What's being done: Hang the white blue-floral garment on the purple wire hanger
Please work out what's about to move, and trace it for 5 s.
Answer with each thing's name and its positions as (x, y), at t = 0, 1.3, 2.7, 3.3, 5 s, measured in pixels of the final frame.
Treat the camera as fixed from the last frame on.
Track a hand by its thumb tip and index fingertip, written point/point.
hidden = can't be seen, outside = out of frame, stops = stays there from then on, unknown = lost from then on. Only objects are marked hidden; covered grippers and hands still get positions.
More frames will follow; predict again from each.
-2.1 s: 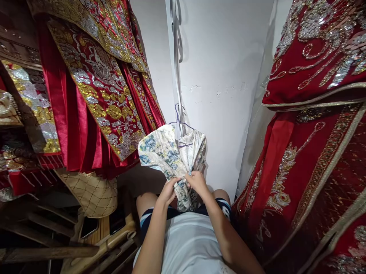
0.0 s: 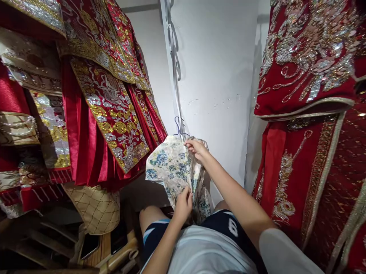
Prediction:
white blue-floral garment: (176, 169) (187, 185) (211, 179) (172, 173) (191, 172)
left hand: (192, 195)/(191, 199) (164, 173)/(164, 176) (177, 193)/(174, 192) (150, 152)/(154, 156) (159, 145)/(158, 146)
right hand: (185, 141)/(186, 143) (196, 186)/(199, 189) (213, 147)/(221, 149) (193, 152)/(199, 156) (219, 147)/(219, 143)

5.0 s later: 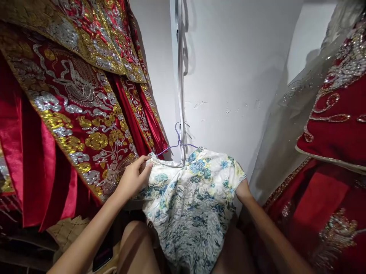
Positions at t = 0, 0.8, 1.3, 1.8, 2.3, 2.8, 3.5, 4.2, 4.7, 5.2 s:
white blue-floral garment: (192, 204) (187, 196) (132, 244) (185, 206) (188, 204) (172, 191) (171, 193) (180, 193) (182, 194) (187, 196)
purple wire hanger: (180, 152) (164, 148) (154, 187) (200, 152) (186, 155) stops
left hand: (153, 164)/(152, 161) (150, 157)/(149, 162) unknown
right hand: (229, 170)/(228, 163) (233, 147)/(221, 141) (205, 178)/(200, 177) (240, 164)/(235, 170) (236, 187)/(239, 182) (191, 224)/(197, 239) (189, 225)/(196, 236) (188, 229)/(189, 242) (189, 168)/(189, 175) (190, 168)/(189, 175)

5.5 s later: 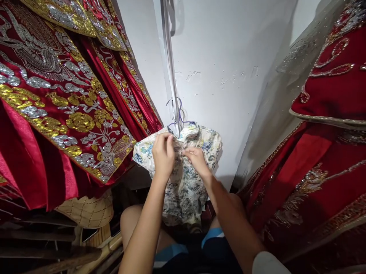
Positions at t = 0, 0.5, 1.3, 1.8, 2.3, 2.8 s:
white blue-floral garment: (182, 174) (190, 164) (202, 201) (197, 192) (178, 173) (187, 173)
right hand: (182, 151)/(184, 157) (192, 178)/(194, 185) (209, 173)/(193, 179) (210, 163)/(211, 161) (194, 146)/(202, 153) (203, 145)/(212, 152)

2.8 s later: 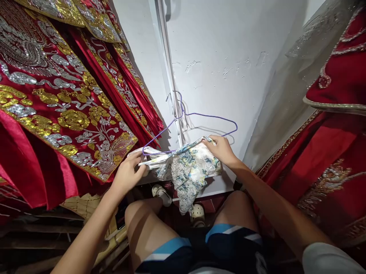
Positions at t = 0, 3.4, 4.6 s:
white blue-floral garment: (188, 169) (177, 171) (179, 164)
left hand: (145, 162)/(144, 166) (180, 186)/(179, 180) (196, 190)/(197, 186)
right hand: (204, 140)/(214, 146) (196, 181)/(198, 183) (192, 186)/(198, 195)

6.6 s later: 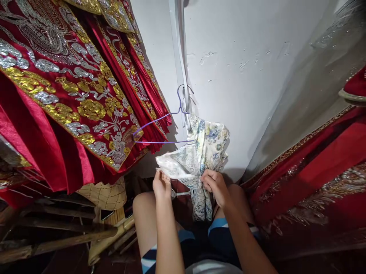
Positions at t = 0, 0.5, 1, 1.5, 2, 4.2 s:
white blue-floral garment: (199, 161) (211, 186) (197, 190) (188, 168) (193, 167) (199, 174)
purple wire hanger: (174, 127) (174, 127) (174, 127) (174, 127) (191, 122) (209, 125)
left hand: (161, 166)/(161, 167) (212, 176)/(217, 179) (185, 190)/(174, 196) (153, 157)/(155, 153) (156, 133)/(160, 130) (161, 154)/(181, 156)
right hand: (201, 177)/(205, 183) (213, 173)/(199, 177) (217, 162)/(214, 156) (207, 138)/(212, 142) (223, 134)/(226, 115) (272, 126)/(267, 134)

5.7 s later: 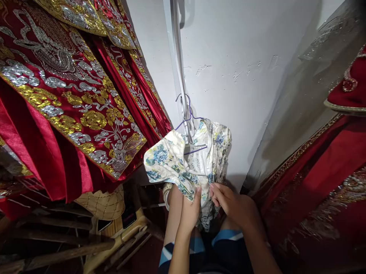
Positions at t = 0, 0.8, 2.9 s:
white blue-floral garment: (193, 167) (184, 171) (198, 160)
left hand: (200, 187)/(197, 179) (185, 192)/(171, 188) (155, 163)/(154, 170)
right hand: (211, 184)/(214, 199) (212, 184)/(214, 193) (207, 176)/(208, 184)

